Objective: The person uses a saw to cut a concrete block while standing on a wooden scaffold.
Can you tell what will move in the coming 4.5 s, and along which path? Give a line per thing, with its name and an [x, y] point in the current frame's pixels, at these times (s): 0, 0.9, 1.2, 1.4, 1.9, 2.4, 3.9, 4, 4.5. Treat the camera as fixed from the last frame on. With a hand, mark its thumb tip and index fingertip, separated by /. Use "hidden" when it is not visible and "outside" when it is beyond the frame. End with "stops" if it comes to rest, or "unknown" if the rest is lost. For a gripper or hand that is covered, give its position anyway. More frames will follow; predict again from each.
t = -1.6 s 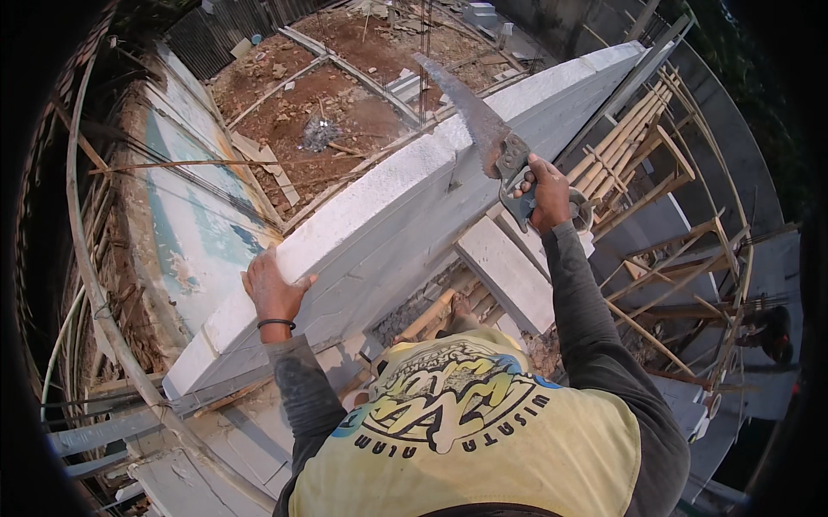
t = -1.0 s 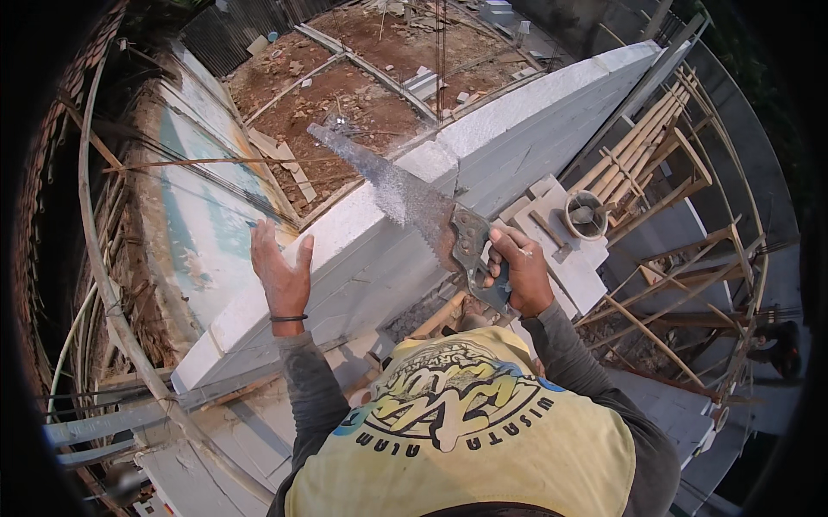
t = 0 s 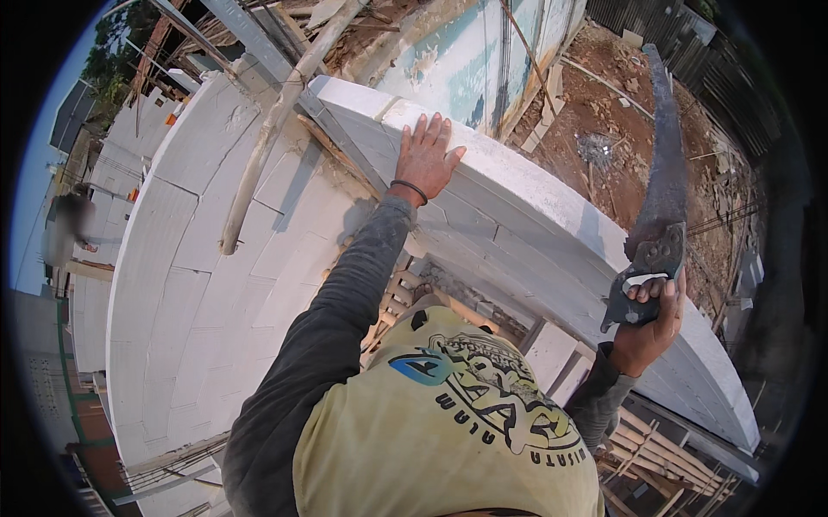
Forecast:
rusty hand saw: [662, 207] [444, 115] [408, 124] [428, 112] [404, 120] [409, 125] [386, 120] [392, 112] [417, 125]
left hand: [461, 155]/[447, 126] [372, 106]/[371, 96] [366, 104]/[370, 97] [361, 99]/[366, 94] [364, 96]/[369, 94] [361, 103]/[366, 96] unknown
right hand: [671, 284]/[671, 260] [458, 146]/[450, 158] [417, 159]/[412, 166] [428, 142]/[423, 150] [403, 159]/[396, 167] [414, 158]/[403, 167] [397, 149]/[391, 159] [398, 144]/[392, 154] [421, 170]/[411, 180]

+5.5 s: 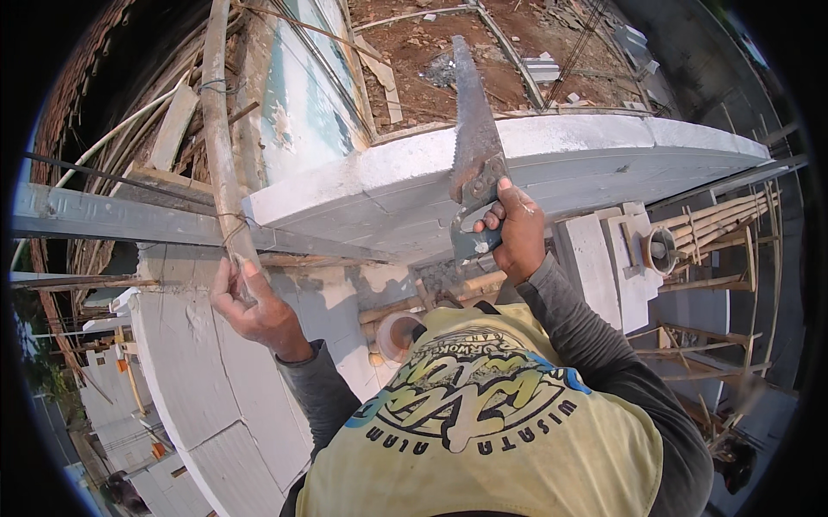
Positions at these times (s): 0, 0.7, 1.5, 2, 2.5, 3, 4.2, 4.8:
rusty hand saw: [477, 145] [407, 206] [446, 167] [394, 180] [369, 217] [387, 191] [438, 148] [472, 151]
left hand: [248, 265]/[226, 264] [434, 292]/[429, 278] [442, 256]/[429, 247] [407, 269]/[404, 263] [392, 288]/[391, 279] [396, 285]/[395, 266] [428, 242]/[422, 232] [468, 237]/[464, 228]
right hand: [504, 178]/[489, 189] [434, 249]/[434, 262] [455, 206]/[455, 231] [402, 220]/[410, 237] [385, 250]/[391, 252] [393, 232]/[400, 246] [439, 192]/[440, 208] [481, 194]/[483, 210]

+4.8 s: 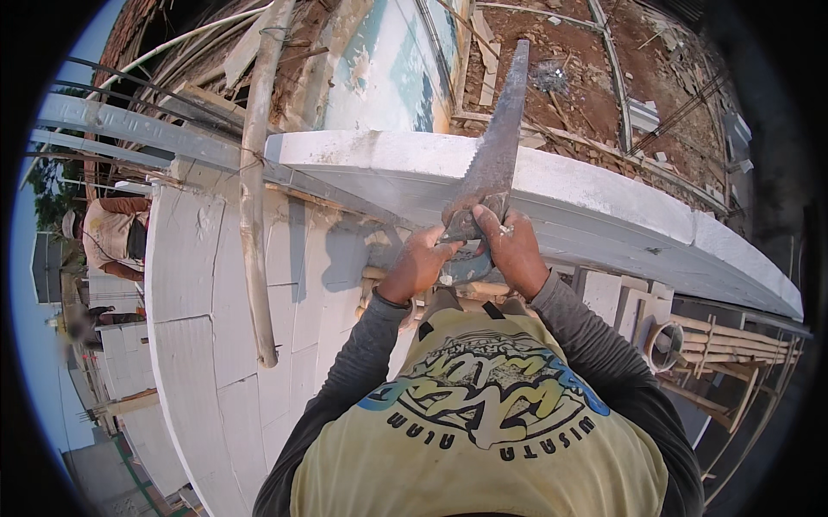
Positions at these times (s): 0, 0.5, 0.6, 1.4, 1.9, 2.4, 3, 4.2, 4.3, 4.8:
rusty hand saw: [492, 168] [458, 183] [431, 199] [434, 177] [414, 186] [447, 168] [396, 186] [404, 159] [398, 157] [469, 151]
left hand: [453, 248]/[457, 237] [442, 276]/[443, 266] [420, 296]/[421, 283] [418, 268]/[423, 256] [401, 271]/[405, 260] [419, 253]/[417, 240] [385, 274]/[391, 266] [382, 243]/[389, 233] [377, 236]/[381, 225] [428, 242]/[433, 237]
right hand: [474, 215]/[477, 230] [447, 240]/[462, 251] [427, 265]/[449, 255] [427, 227]/[441, 240] [413, 228]/[427, 245] [430, 210]/[435, 224] [399, 237]/[411, 244] [388, 202]/[402, 221] [387, 188]/[397, 209] [453, 206]/[459, 212]

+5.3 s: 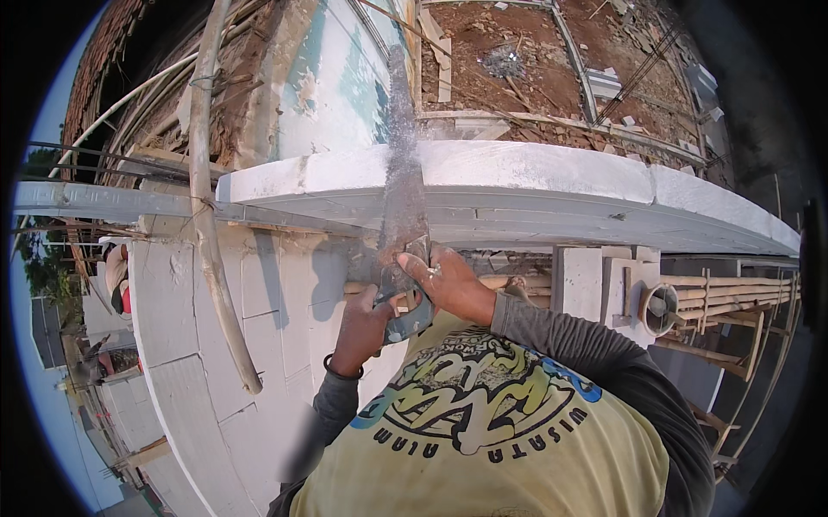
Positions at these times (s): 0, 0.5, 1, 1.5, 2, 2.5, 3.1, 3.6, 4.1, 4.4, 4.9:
rusty hand saw: [404, 200] [430, 199] [404, 204] [375, 208] [369, 201] [474, 189] [404, 212] [416, 197] [399, 190] [420, 168] [319, 202]
left hand: [401, 305]/[400, 290] [423, 303]/[425, 294] [414, 299]/[419, 285] [383, 301]/[382, 288] [375, 295]/[379, 278] [441, 288]/[440, 273] [399, 315]/[393, 304] [410, 298]/[405, 283] [387, 290]/[395, 273] [400, 262]/[398, 254] [327, 289]/[327, 279]
right hand: [403, 262]/[415, 259] [438, 261]/[445, 265] [415, 254]/[424, 257] [383, 255]/[403, 265] [375, 249]/[395, 262] [462, 241]/[469, 249] [404, 273]/[418, 275] [412, 255]/[433, 261] [385, 248]/[397, 259] [404, 223]/[410, 240] [317, 251]/[332, 263]

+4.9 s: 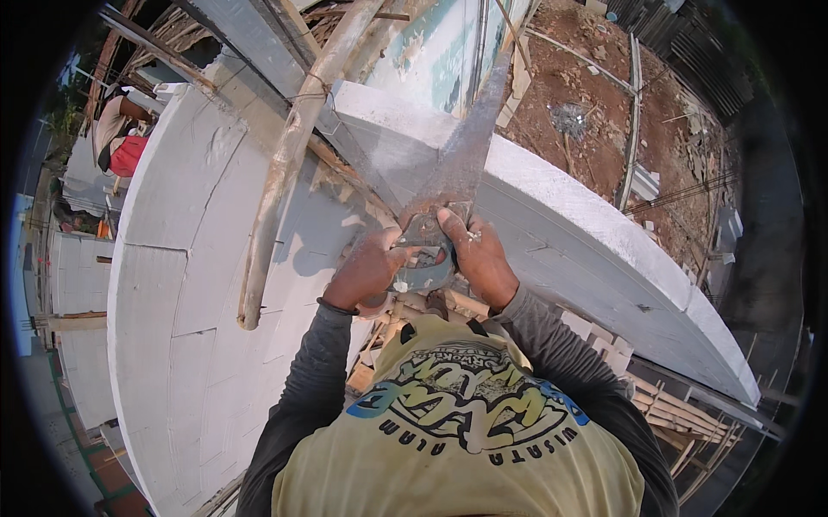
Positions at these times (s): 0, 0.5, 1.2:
rusty hand saw: [459, 165] [415, 143] [654, 293]
left hand: [412, 251]/[410, 240] [391, 242]/[397, 235] [460, 273]/[456, 259]
right hand: [444, 212]/[435, 230] [427, 207]/[430, 217] [644, 327]/[626, 331]

